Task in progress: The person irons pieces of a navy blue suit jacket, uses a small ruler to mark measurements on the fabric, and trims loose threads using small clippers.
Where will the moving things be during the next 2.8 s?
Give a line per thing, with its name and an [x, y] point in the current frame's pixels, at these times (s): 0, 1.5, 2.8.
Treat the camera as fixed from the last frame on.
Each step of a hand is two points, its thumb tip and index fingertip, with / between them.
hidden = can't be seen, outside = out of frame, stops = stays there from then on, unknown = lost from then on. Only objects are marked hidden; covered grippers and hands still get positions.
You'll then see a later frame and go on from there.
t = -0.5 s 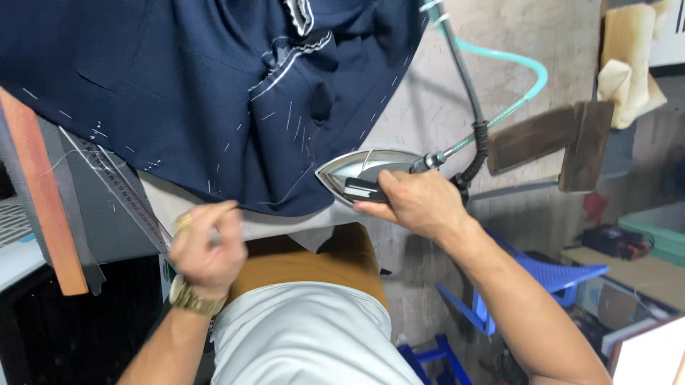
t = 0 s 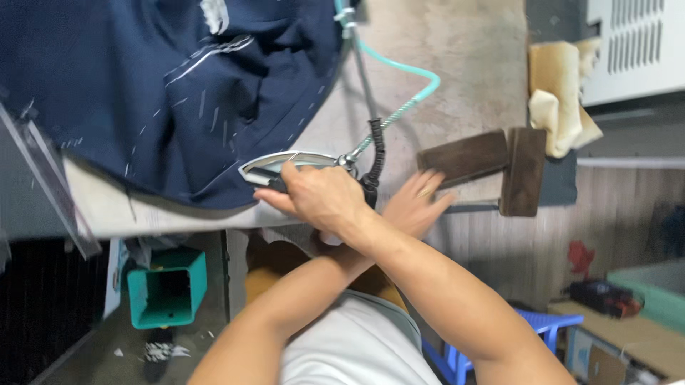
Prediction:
steam iron with black handle: [294, 174] [273, 174] [463, 26]
dark brown wooden pressing block: [462, 158] [233, 217] [265, 173]
left hand: [440, 201]/[447, 193] [241, 243]/[230, 223] [293, 196]/[268, 179]
right hand: [259, 197]/[296, 185] [260, 183]/[298, 175] [466, 74]/[472, 39]

